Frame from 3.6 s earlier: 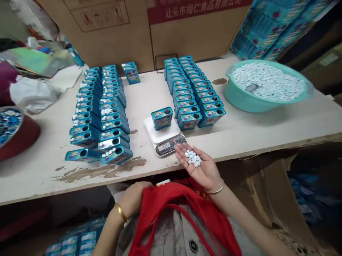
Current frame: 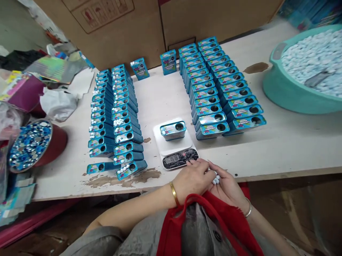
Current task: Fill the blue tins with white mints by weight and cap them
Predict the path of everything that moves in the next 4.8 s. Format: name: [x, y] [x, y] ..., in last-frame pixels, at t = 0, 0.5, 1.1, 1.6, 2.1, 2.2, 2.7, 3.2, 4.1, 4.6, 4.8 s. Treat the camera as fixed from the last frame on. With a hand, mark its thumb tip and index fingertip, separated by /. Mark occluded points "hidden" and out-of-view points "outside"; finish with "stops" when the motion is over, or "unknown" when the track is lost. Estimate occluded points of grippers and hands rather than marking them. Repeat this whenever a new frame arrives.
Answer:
handful of white mints: [216, 178] [204, 166] [190, 147] [186, 147] [199, 152] [201, 155] [215, 179] [210, 177] [198, 152] [218, 180] [215, 179]
left hand: [210, 178]/[209, 176] [179, 149]/[182, 141] [171, 140]/[182, 136] [163, 141]/[176, 137] [169, 134]/[166, 124] [170, 136]/[165, 123] [208, 173]/[209, 170] [202, 172]/[203, 170] [185, 137]/[189, 131] [211, 175]/[210, 172] [208, 175]/[209, 172]
right hand: [205, 164]/[200, 158] [200, 157]/[194, 152] [188, 136]/[184, 129] [183, 135]/[179, 128] [197, 142]/[192, 138] [199, 145]/[193, 140] [206, 164]/[199, 157] [201, 163]/[198, 157] [197, 142]/[191, 135] [209, 165]/[206, 161] [209, 167]/[206, 161]

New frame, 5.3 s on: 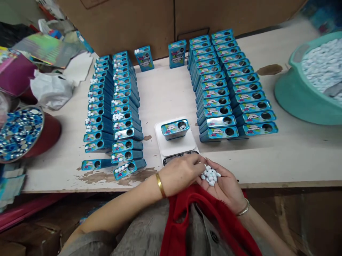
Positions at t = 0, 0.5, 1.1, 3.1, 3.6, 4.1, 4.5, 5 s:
blue mint tin: [175, 129] [175, 129] [175, 129] [167, 70] [177, 59] stops
blue mint tin: [144, 58] [144, 58] [144, 58] [144, 58] [144, 58] [145, 60] [177, 126] [179, 129]
handful of white mints: [211, 175] [206, 153] [212, 154] [226, 162] [225, 162] [225, 161] [222, 174] [228, 186]
left hand: [200, 174]/[201, 173] [188, 130]/[190, 130] [202, 146]/[201, 145] [168, 72]/[167, 63] [154, 47]/[152, 30] [149, 65]/[146, 57] [181, 131]/[175, 122] [225, 191]/[227, 183]
right hand: [204, 163]/[202, 157] [203, 140]/[194, 132] [210, 140]/[202, 130] [222, 157]/[219, 149] unknown

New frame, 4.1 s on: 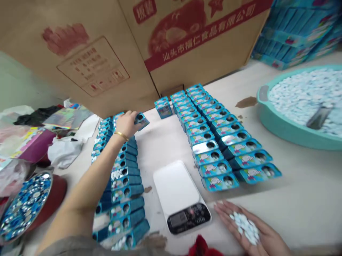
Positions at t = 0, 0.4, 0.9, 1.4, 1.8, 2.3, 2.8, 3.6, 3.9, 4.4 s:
blue mint tin: [141, 122] [176, 184] [180, 186] stops
handful of white mints: [245, 227] [246, 255] outside outside [216, 231] [219, 232] outside [225, 242] [200, 231] [189, 220]
left hand: [143, 125]/[140, 119] [180, 192]/[173, 180] outside outside/[242, 250] [195, 213]/[201, 214] [189, 206]/[193, 200] outside/[245, 247] [178, 217]/[178, 202] [174, 202]/[175, 194] [180, 217]/[182, 214]
right hand: [237, 216]/[228, 207] [234, 232]/[217, 220] [242, 240]/[228, 230] [234, 234]/[219, 223] [211, 212]/[206, 210] [214, 212]/[204, 207] [239, 235]/[222, 220] [217, 223]/[206, 215] [194, 212]/[185, 210] [184, 202]/[179, 202]

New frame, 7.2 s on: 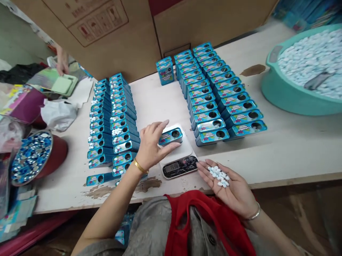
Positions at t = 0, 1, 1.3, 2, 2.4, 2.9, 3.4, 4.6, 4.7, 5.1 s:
blue mint tin: [170, 137] [169, 137] [169, 137] [165, 74] [170, 78] stops
blue mint tin: [131, 179] [131, 179] [131, 179] [131, 179] [131, 179] [138, 178] [177, 139] [172, 138] stops
handful of white mints: [220, 176] [226, 170] [225, 168] [219, 167] [225, 173] [226, 180] [223, 180] [203, 162] [200, 159] [194, 159]
left hand: [179, 143]/[172, 125] [155, 133]/[155, 131] [170, 146]/[165, 123] [167, 73]/[165, 67] [141, 157]/[139, 150] [142, 181]/[137, 184] [183, 143]/[178, 138] [161, 144]/[165, 139] [162, 142]/[166, 139] [175, 135]/[178, 135]
right hand: [216, 167]/[208, 159] [224, 162]/[215, 154] [222, 162]/[215, 155] [215, 159]/[208, 154] [222, 166]/[213, 157] [222, 172]/[213, 163] [219, 170]/[209, 163] [200, 154]/[191, 149] [197, 152]/[188, 147] [191, 150]/[182, 147]

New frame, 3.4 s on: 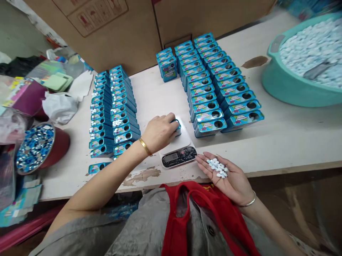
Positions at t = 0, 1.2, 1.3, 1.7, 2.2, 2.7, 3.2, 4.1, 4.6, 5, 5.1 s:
handful of white mints: [217, 168] [199, 151] [196, 148] [190, 148] [196, 152] [193, 147] [197, 135] [222, 138] [204, 157] [221, 182] [221, 183]
left hand: [180, 132]/[175, 128] [159, 133]/[162, 128] [160, 131]/[163, 128] [172, 123]/[175, 124] [188, 152]/[190, 148] [181, 142]/[184, 141] [168, 124]/[173, 124] [167, 118]/[168, 119] [187, 144]/[190, 137] [219, 176]/[215, 175] [217, 175]/[215, 173]
right hand: [214, 159]/[205, 153] [197, 143]/[188, 138] [194, 141]/[185, 136] [188, 140]/[179, 137] [192, 142]/[185, 135] [190, 135]/[181, 128] [195, 123]/[186, 114] [222, 127]/[213, 114] [203, 144]/[194, 139] [212, 163]/[209, 161] [213, 165]/[211, 163]

